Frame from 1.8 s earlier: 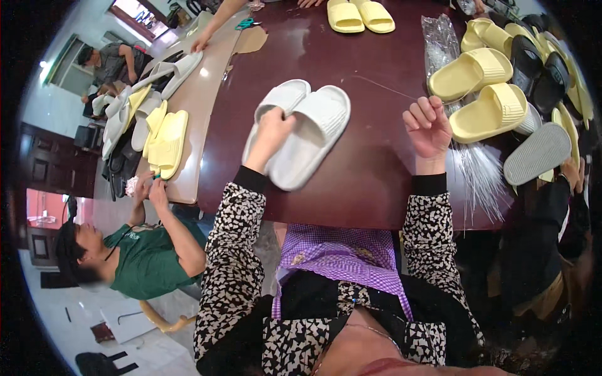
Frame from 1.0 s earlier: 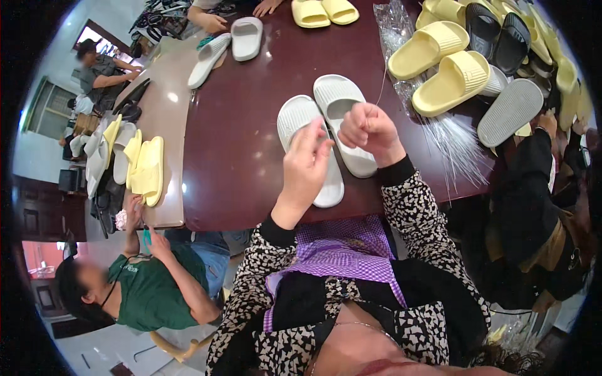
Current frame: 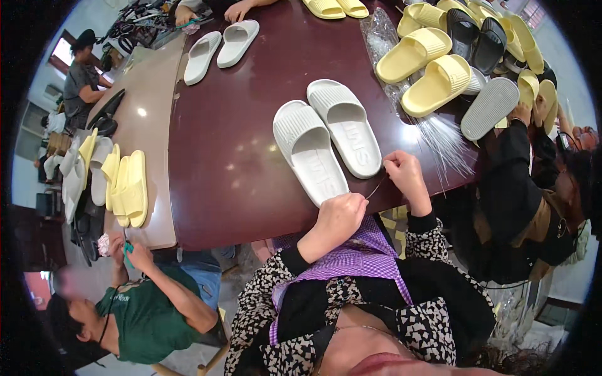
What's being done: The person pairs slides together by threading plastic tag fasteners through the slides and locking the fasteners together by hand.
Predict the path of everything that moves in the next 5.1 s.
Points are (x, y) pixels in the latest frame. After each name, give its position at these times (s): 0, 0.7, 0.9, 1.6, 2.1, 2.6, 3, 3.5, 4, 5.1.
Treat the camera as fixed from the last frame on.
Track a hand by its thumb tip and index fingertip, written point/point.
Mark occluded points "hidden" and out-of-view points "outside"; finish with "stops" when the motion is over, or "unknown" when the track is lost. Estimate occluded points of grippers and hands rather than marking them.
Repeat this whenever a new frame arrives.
clear plastic tag fastener: (379, 185) (339, 132) (346, 117) (292, 94) (290, 83) (294, 110) (291, 105) (286, 118) (285, 119) (281, 124)
left hand: (364, 204)/(360, 203) (329, 145)/(324, 148) (330, 147)/(325, 150) (331, 145)/(326, 146) (322, 135)/(320, 129) (293, 115)/(293, 110) (285, 114)/(287, 116) (278, 113)/(283, 113) (277, 114)/(280, 115) (277, 121)/(278, 122)
right hand: (388, 160)/(388, 161) (349, 115)/(350, 111) (355, 89)/(358, 88) (296, 96)/(298, 96) (294, 88)/(296, 91) (296, 109)/(297, 111) (299, 106)/(298, 105) (294, 119)/(293, 118) (293, 121)/(294, 120) (289, 125)/(290, 123)

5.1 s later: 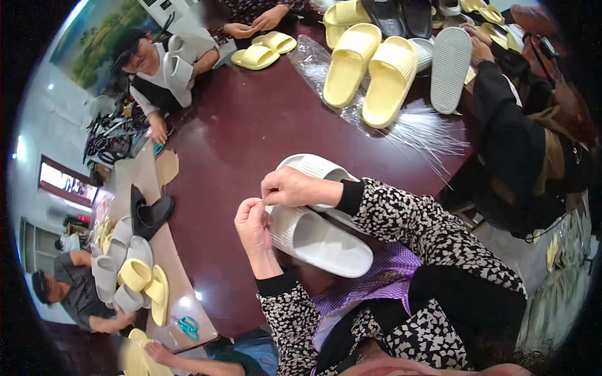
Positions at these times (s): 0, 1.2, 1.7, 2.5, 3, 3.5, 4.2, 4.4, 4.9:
light gray slide: (318, 241) (318, 241) (318, 241) (318, 241) (330, 233) outside hidden hidden hidden
light gray slide: (325, 177) (325, 177) (325, 177) (325, 177) (340, 189) hidden hidden hidden hidden
yellow slide: (351, 65) (355, 77) (411, 6) hidden hidden hidden hidden hidden hidden
yellow slide: (389, 81) (393, 90) (440, 37) hidden hidden hidden hidden hidden hidden
clear plastic tag fastener: (262, 202) (258, 202) (266, 200) (259, 202) (270, 226) hidden hidden hidden hidden
left hand: (258, 200)/(260, 201) (250, 215)/(247, 208) (258, 211)/(255, 206) (253, 216)/(248, 207) (252, 218)/(248, 211) (261, 216)/(256, 207) (233, 278)/(228, 276) (247, 290)/(242, 287) (293, 272)/(287, 266)
right hand: (269, 201)/(269, 198) (372, 74)/(371, 73) (437, 13)/(430, 3) (377, 197)/(362, 182) (330, 207)/(338, 200) outside (332, 173)/(325, 172) (327, 166)/(322, 162) (428, 160)/(431, 157)

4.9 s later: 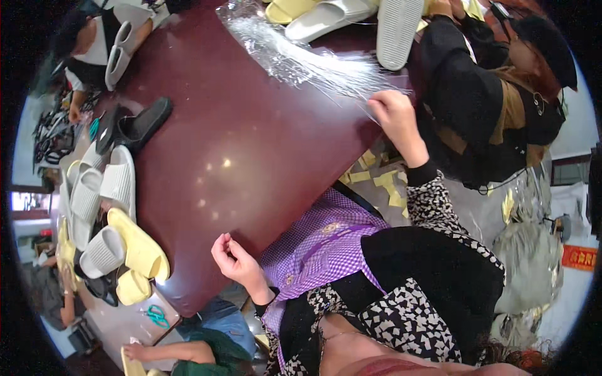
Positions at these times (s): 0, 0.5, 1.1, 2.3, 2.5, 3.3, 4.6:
clear plastic tag fastener: hidden hidden hidden hidden hidden (359, 103) (255, 141)
right hand: (372, 104)/(377, 100) (364, 112)/(367, 105) (344, 89)/(346, 85) (331, 89)/(335, 86) (321, 84)/(325, 80) (367, 107)/(368, 106) (299, 61)/(305, 57)

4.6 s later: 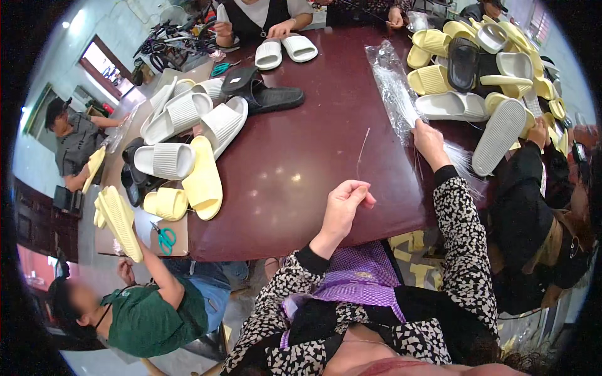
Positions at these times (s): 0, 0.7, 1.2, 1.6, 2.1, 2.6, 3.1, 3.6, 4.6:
yellow slide: hidden (139, 221) (139, 221) (255, 181) (303, 184) stops
yellow slide: hidden (167, 196) (167, 196) (297, 196) (344, 191) stops
clear plastic tag fastener: (359, 169) (328, 223) (356, 143) (357, 145) (357, 140) (362, 141) (372, 180) (357, 254) (359, 150)
left hand: (363, 187)/(369, 186) (321, 208)/(327, 204) (307, 224)/(304, 217) (268, 192)/(259, 188) (323, 186)/(315, 186) (345, 200)/(351, 193) (340, 237)/(340, 228) (336, 254)/(335, 249) (330, 201)/(326, 200)
right hand: (414, 131)/(420, 130) (332, 185)/(330, 185) (351, 152)/(349, 159) (357, 150)/(353, 156) (357, 145)/(354, 151) (361, 144)/(357, 148) (372, 172)/(369, 175) (360, 231)/(361, 237) (368, 145)/(374, 151)

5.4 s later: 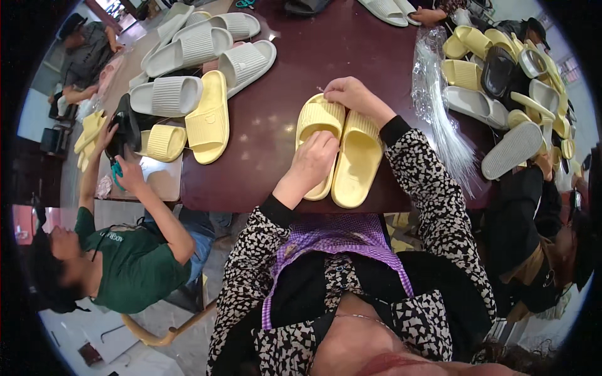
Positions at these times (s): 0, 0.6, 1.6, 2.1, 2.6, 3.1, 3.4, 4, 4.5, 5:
yellow slide: (318, 141) (318, 141) (318, 141) (318, 141) (318, 141) (318, 141) (318, 141) (318, 141) (324, 158) (352, 155)
yellow slide: (358, 158) (358, 158) (358, 158) (358, 158) (358, 158) (358, 158) (358, 158) (358, 158) (368, 156) (395, 136)
clear plastic tag fastener: (324, 93) (317, 88) (342, 107) (342, 106) (343, 108) (345, 108) (339, 113) (325, 101) (331, 98) (348, 83)
left hand: (334, 149)/(334, 146) (336, 149)/(336, 146) (336, 102)/(337, 101) (337, 107)/(335, 106) (336, 108)/(335, 106) (338, 109)/(338, 108) (336, 112)/(336, 112) (305, 93)/(306, 90) (308, 93)/(309, 90) (301, 91)/(303, 86)
right hand: (326, 94)/(326, 96) (318, 95)/(318, 98) (350, 113)/(350, 112) (351, 115)/(353, 116) (353, 116)/(355, 116) (353, 115)/(354, 115) (353, 116)/(353, 117) (357, 149)/(362, 147) (335, 155)/(351, 155) (366, 141)/(374, 145)

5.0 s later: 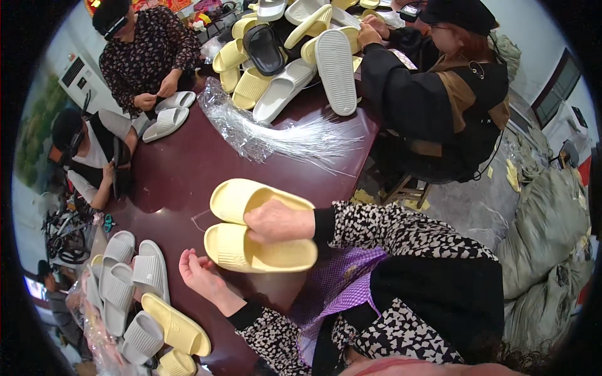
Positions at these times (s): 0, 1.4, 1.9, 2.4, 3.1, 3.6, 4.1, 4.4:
yellow slide: (259, 249) (283, 69) (278, 69) (277, 75) (279, 48) (288, 35) hidden hidden
yellow slide: (260, 204) (309, 44) (308, 47) (308, 58) (311, 37) (319, 24) hidden hidden
left hand: (190, 254)/(187, 250) (202, 251)/(203, 248) (202, 250)/(203, 247) unknown
right hand: (254, 230)/(262, 224) (294, 55)/(294, 54) (295, 69)/(291, 53) (294, 102)/(283, 82) (303, 68)/(290, 51) (312, 53)/(301, 36) (315, 55)/(303, 40) (331, 143)/(333, 138)

